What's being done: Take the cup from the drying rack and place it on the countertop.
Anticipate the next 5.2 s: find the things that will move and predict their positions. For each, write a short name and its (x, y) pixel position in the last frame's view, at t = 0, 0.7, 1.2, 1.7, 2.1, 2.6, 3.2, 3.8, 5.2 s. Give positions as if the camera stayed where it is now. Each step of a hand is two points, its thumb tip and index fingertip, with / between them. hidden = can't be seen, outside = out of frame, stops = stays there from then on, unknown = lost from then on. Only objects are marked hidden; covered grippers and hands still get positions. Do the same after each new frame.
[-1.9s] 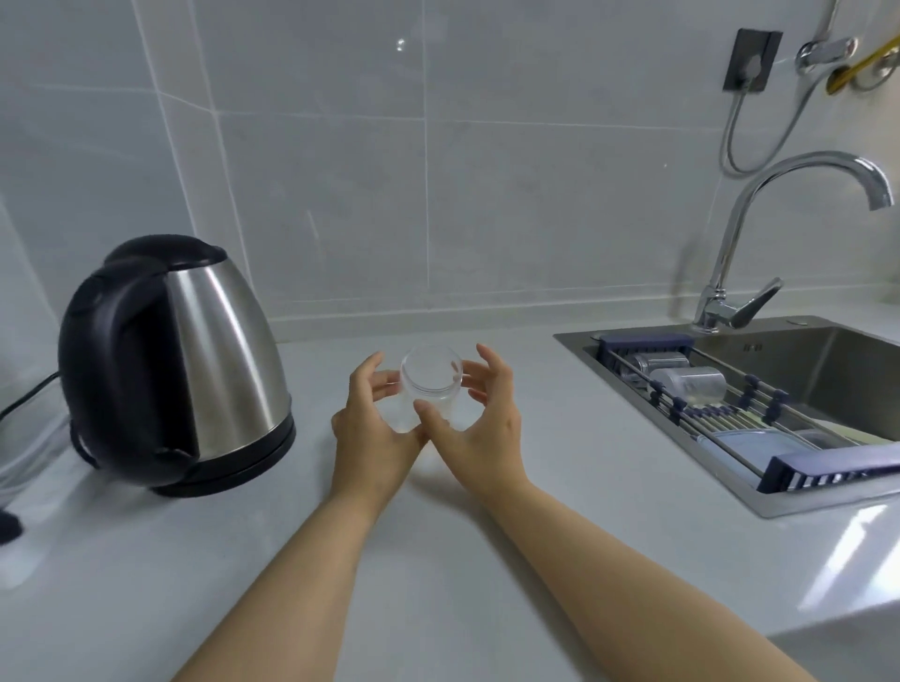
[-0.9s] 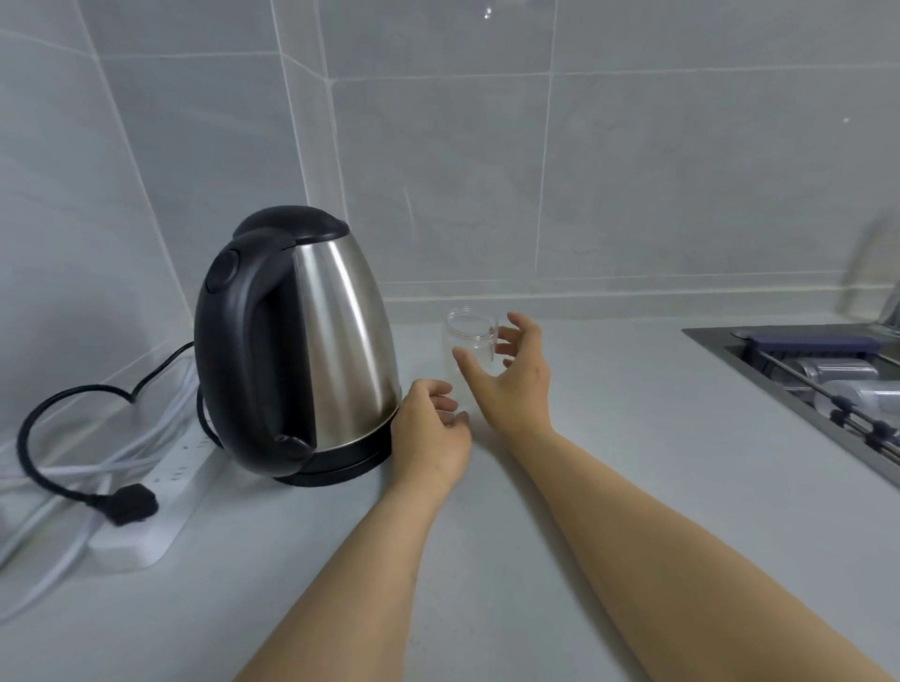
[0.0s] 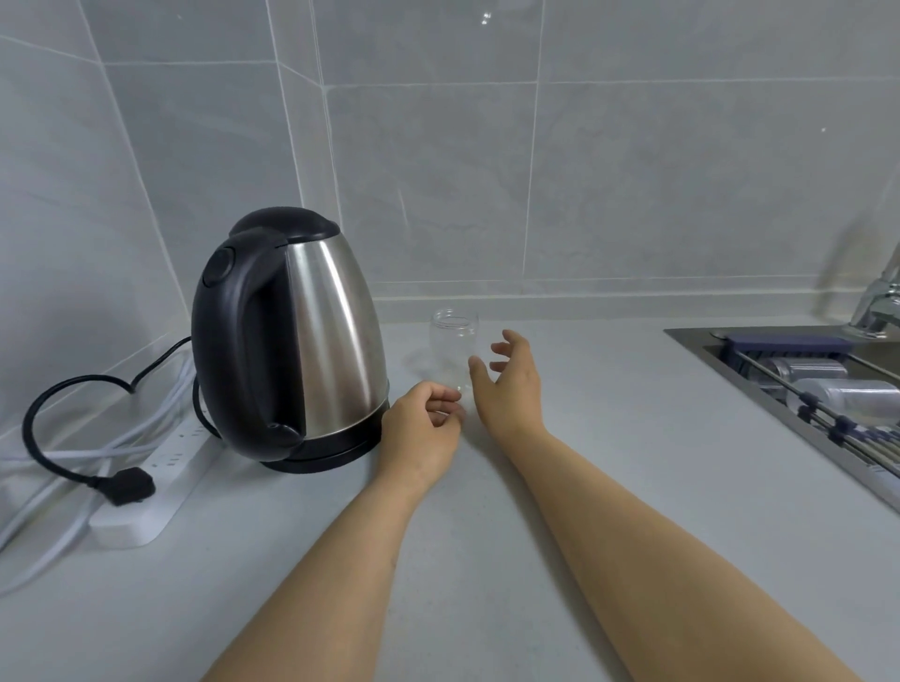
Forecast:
clear jar with white lid: (848, 402) (848, 402) (848, 402) (848, 402) hidden hidden hidden (898, 407) (883, 340)
left hand: (458, 407)/(460, 395) (557, 427)/(547, 406) (679, 433)/(699, 438) (734, 421)/(758, 432) (763, 390)/(781, 406) (753, 387)/(779, 401) (749, 389)/(778, 408) (750, 393)/(781, 412) (752, 397)/(780, 415)
right hand: (476, 358)/(503, 332) (653, 389)/(639, 387) (857, 393)/(863, 379) (889, 373)/(883, 368) (842, 367)/(850, 366) (845, 365)/(850, 371) (843, 374)/(868, 371) (818, 367)/(827, 382) (840, 337)/outside

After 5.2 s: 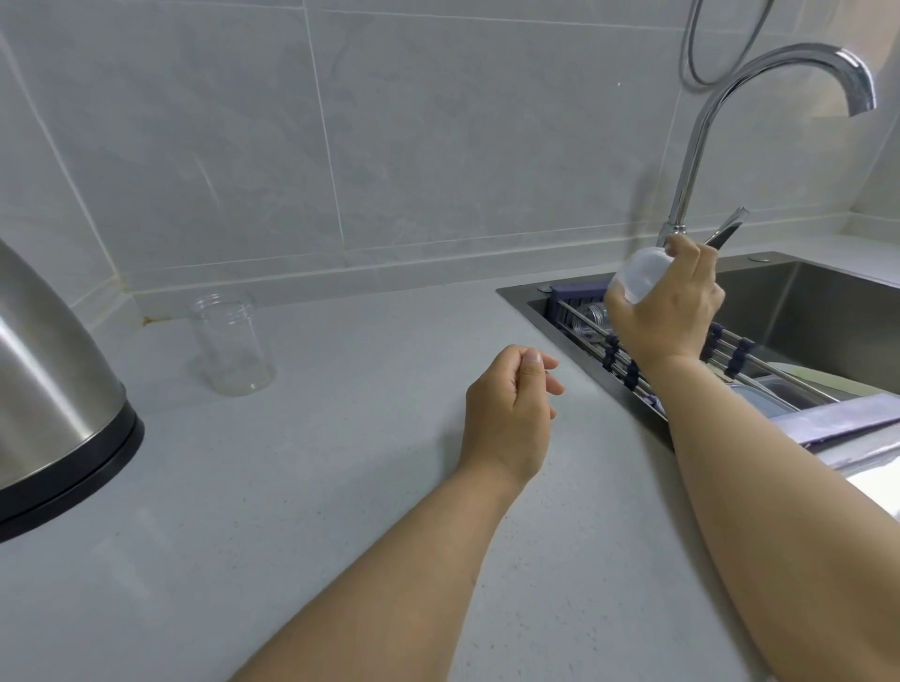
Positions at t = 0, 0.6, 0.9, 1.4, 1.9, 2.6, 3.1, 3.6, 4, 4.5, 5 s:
clear jar with white lid: (650, 278) (531, 301) (468, 325) (355, 350) (218, 378) (204, 367) (222, 369) stops
left hand: (526, 352)/(555, 366) (490, 362)/(475, 326) (465, 365)/(417, 321) (369, 380)/(310, 331) (276, 409)/(196, 373) (247, 384)/(187, 373) (237, 412)/(191, 380) (201, 423)/(163, 378) (163, 452)/(194, 435) (243, 453)/(279, 452) (368, 443)/(401, 438)
right hand: (618, 279)/(670, 238) (512, 290)/(569, 250) (459, 313)/(524, 265) (354, 370)/(407, 313) (206, 409)/(304, 328) (180, 376)/(231, 341) (207, 377)/(245, 347) (242, 379)/(242, 347) (283, 392)/(274, 355) (362, 384)/(351, 372) (566, 345)/(563, 339)

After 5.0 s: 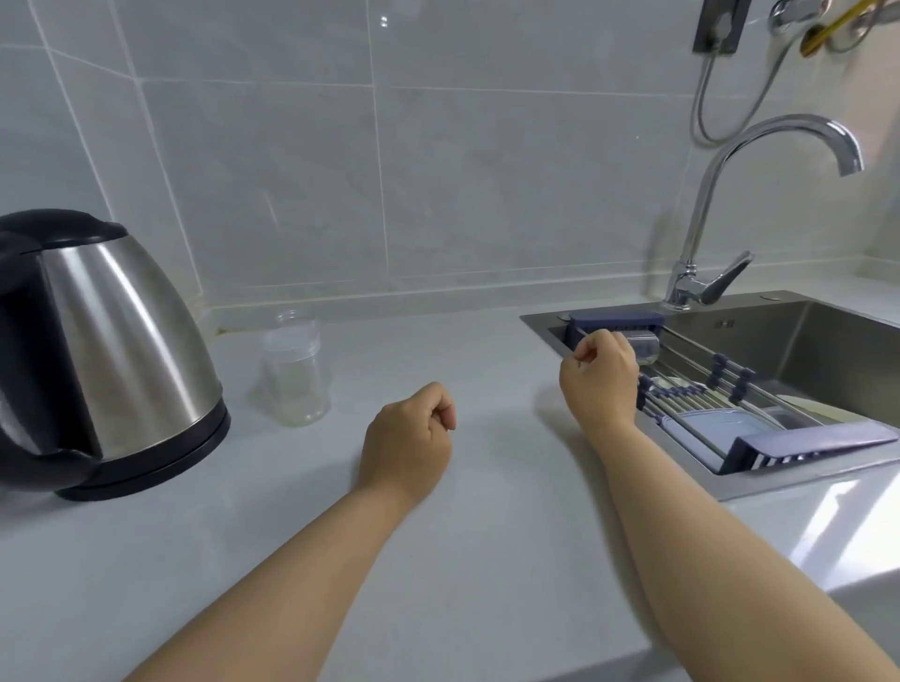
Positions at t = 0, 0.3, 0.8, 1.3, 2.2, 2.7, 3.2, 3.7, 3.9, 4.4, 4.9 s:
clear open jar: (634, 347) (634, 347) (634, 347) (632, 345) (616, 303) (594, 290) (511, 321) (472, 350) (430, 371) (320, 411) (262, 413)
left hand: (417, 432)/(443, 430) (484, 404)/(507, 402) (500, 387)/(524, 381) (501, 375)/(524, 372) (493, 374)/(517, 366) (481, 367)/(503, 352) (443, 373)/(444, 337) (422, 396)/(389, 360) (401, 411)/(371, 369) (317, 453)/(286, 405) (260, 451)/(239, 420)
right hand: (580, 365)/(578, 359) (593, 350)/(590, 344) (582, 327)/(594, 319) (575, 324)/(605, 337) (604, 322)/(632, 290) (570, 304)/(607, 272) (489, 341)/(523, 300) (442, 374)/(489, 324) (401, 396)/(446, 338) (287, 447)/(353, 362) (277, 429)/(313, 361)

